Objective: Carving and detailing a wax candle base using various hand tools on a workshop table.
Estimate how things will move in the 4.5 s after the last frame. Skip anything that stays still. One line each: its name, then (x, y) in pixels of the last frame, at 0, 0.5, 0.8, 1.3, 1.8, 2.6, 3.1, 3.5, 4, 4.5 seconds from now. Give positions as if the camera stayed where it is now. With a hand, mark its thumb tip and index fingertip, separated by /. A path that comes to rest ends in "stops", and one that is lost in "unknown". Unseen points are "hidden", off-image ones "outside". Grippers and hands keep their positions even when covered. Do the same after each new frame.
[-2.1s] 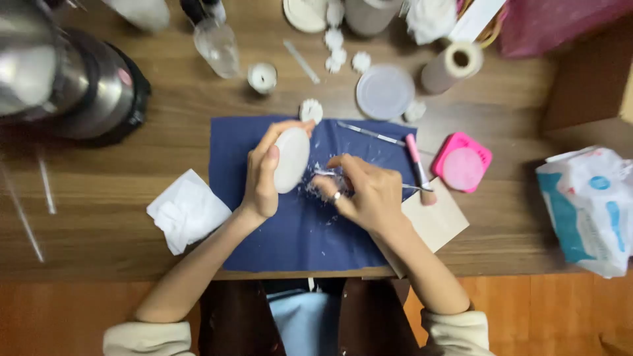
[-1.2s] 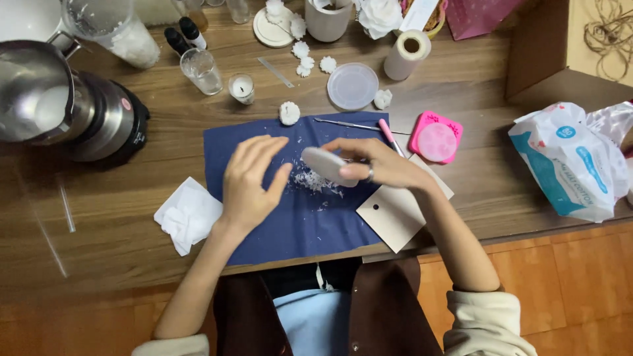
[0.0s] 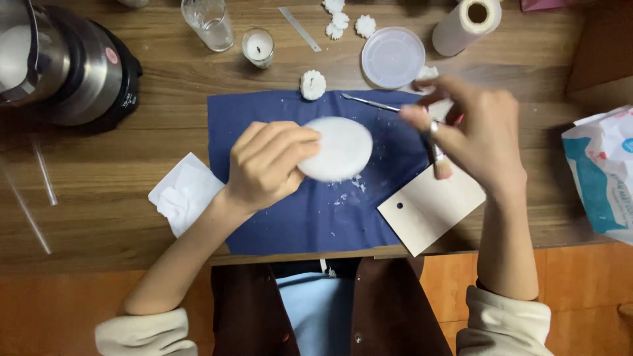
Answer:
round white wax disc: (333, 148) (298, 134) (295, 139) (293, 140) (313, 211) (313, 229) (286, 179) (285, 150) stops
translucent round plastic lid: (393, 57) (392, 58) (359, 137) (316, 215) (313, 209) (312, 226) hidden hidden hidden hidden
double-ended metal carving tool: (433, 143) (414, 164) (405, 174) (391, 190) (413, 196) (390, 222) (404, 191) (386, 114) (383, 88) (351, 127)
left hand: (302, 141)/(312, 151) (256, 130)/(279, 140) (261, 142)/(277, 146) (261, 145)/(277, 151) (302, 224)/(301, 229) (317, 255)/(316, 208) (295, 213)/(284, 159) (291, 187)/(286, 120) (301, 182)/(280, 117) (294, 179)/(281, 117)
right hand: (402, 112)/(414, 90) (425, 60)/(432, 69) (386, 126)/(383, 135) (352, 202)/(355, 203) (357, 206)/(369, 191) (327, 259)/(338, 205) (335, 222)/(351, 158) (387, 125)/(339, 91) (372, 107)/(369, 84) (302, 118)/(296, 122)

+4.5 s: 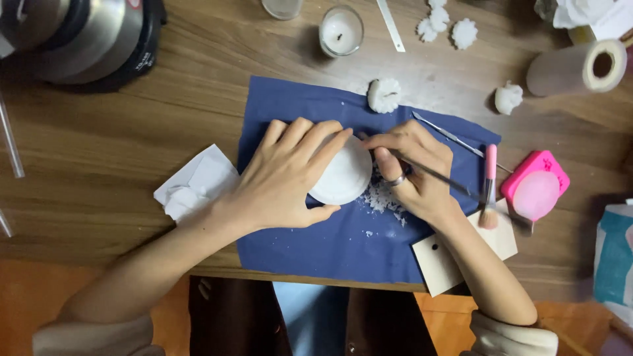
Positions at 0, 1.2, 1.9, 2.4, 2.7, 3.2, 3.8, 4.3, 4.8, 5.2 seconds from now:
double-ended metal carving tool: (443, 180) (453, 182) (432, 183) (443, 191) (444, 196) (439, 192) (445, 191) (433, 209) (443, 195) (417, 230)
left hand: (339, 205)/(346, 133) (348, 198)/(345, 125) (346, 195)/(332, 144) stops
right hand: (383, 149)/(366, 146) (387, 157)/(377, 155) (379, 156)/(367, 155) (383, 158)/(378, 164) (382, 165)/(380, 174) (378, 163)/(372, 162) (377, 166)/(376, 170) (374, 170)/(370, 171) (377, 170)/(373, 172) (366, 187)/(366, 185)

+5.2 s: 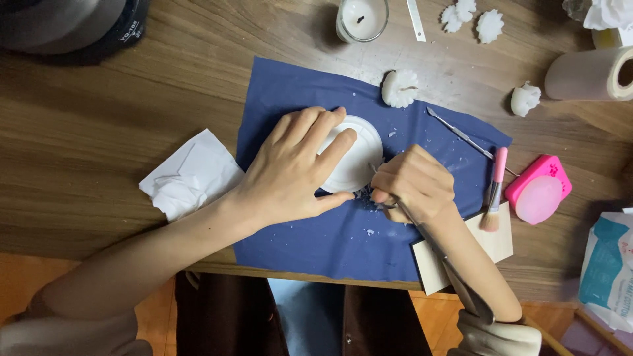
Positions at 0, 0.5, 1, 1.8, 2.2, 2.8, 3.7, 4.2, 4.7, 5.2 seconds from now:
double-ended metal carving tool: (430, 240) (425, 238) (388, 233) (442, 222) (459, 167) (470, 143) (535, 91) (540, 143) (579, 231) (516, 302)
left hand: (350, 193)/(345, 138) (349, 193)/(345, 137) (353, 193)/(344, 137) (352, 192)/(344, 137) (352, 193)/(346, 136) (351, 193)/(346, 136) (375, 209)/(377, 146) (423, 255)/(478, 252) (356, 208)/(400, 147) (341, 193)/(382, 111)
right hand: (379, 191)/(376, 187) (380, 186)/(374, 182) (361, 204)/(367, 192) (380, 190)/(374, 188) (378, 179)/(374, 182) (387, 162)/(384, 175) (518, 108)/(491, 148) (542, 146)/(512, 181) (591, 221)/(550, 226) (502, 278)/(484, 241)

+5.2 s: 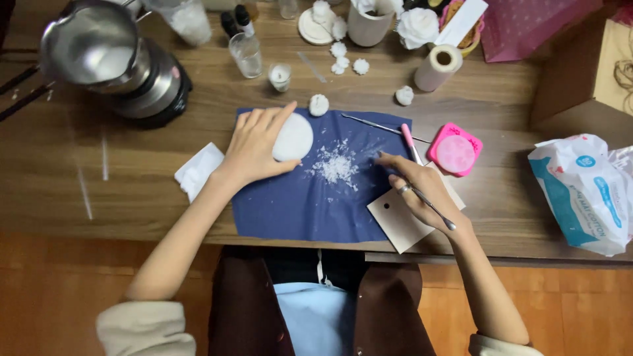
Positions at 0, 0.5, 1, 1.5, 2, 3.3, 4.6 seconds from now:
round white wax disc: (289, 137) (245, 124) (201, 135) (207, 138) stops
double-ended metal carving tool: (415, 191) (415, 209) (445, 171) (423, 138) (439, 147) (418, 134) (408, 151)
pink-handled brush: (412, 148) (412, 148) (412, 148) (412, 145) (420, 152) (397, 120) (389, 151)
crumpled white tissue: (199, 170) (199, 170) (199, 170) (199, 170) (210, 181) (152, 177) (152, 181)
left hand: (295, 165)/(293, 103) (260, 149)/(232, 94) (218, 158)/(185, 108) (224, 158)/(200, 120) (188, 182)/(179, 166) (204, 199)/(202, 189) (312, 108)/(313, 95)
right hand: (391, 172)/(376, 156) (390, 183)/(383, 173) (429, 170)/(429, 159) (403, 146)/(413, 136) (424, 144)/(424, 143) (398, 116)/(400, 107) (394, 148)/(393, 143)

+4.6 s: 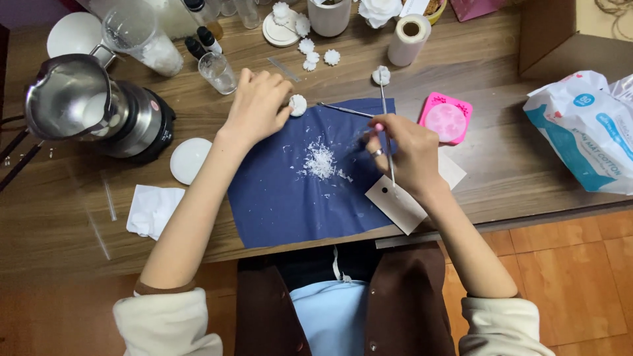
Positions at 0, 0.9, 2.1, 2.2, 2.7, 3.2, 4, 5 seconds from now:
double-ended metal carving tool: (387, 131) (346, 132) (357, 174) (358, 162) (380, 159) (401, 121) (419, 130) (415, 140)
pink-handled brush: (370, 134) (326, 131) (340, 162) (342, 159) (359, 139) (376, 127) (383, 124) (390, 134)
small white flower-shaped candle: (297, 105) (277, 83) (272, 86) stops
left hand: (290, 109)/(287, 96) (277, 75)/(267, 73) (327, 242)/(325, 233) (328, 237)/(327, 228) (197, 203)/(195, 198) (109, 212)/(140, 234) outside outside
right hand: (373, 131)/(370, 126) (327, 129)/(330, 129) (335, 159)/(337, 155) (338, 154)/(339, 147) (352, 137)/(355, 121) (375, 110)/(382, 108) (392, 106)/(392, 111) (388, 127)/(390, 124)

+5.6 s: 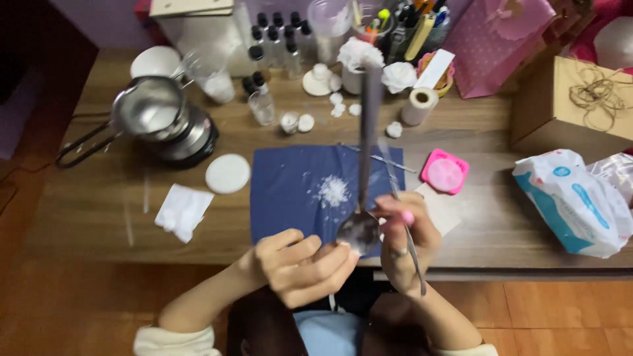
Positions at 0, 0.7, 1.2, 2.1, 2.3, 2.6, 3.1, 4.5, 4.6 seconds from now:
double-ended metal carving tool: (405, 222) (365, 248) (391, 177) (353, 174) (336, 191) (359, 190) (343, 198) (168, 74) (160, 87)
pink-handled brush: (396, 218) (339, 231) (377, 174) (337, 175) (325, 189) (346, 189) (331, 197) (121, 73) (111, 81)
metal spoon: (366, 168) (270, 245) (255, 207) (279, 197) (278, 196) (276, 202) (276, 205) (65, 131) (65, 131)
left hand: (337, 239)/(354, 258) (239, 282)/(244, 216) (232, 197)/(245, 207) (258, 188)/(269, 198) (256, 188)/(267, 198) (252, 192)/(264, 201) (251, 194)/(263, 204) (7, 132)/(39, 134) (24, 128)/(52, 128)
right hand: (399, 225)/(384, 206) (327, 235)/(325, 228) (372, 171)/(379, 170) (336, 168)/(338, 170) (320, 184)/(320, 185) (345, 182)/(346, 185) (326, 189)/(326, 190) (125, 63)/(123, 64) (118, 75)/(111, 73)

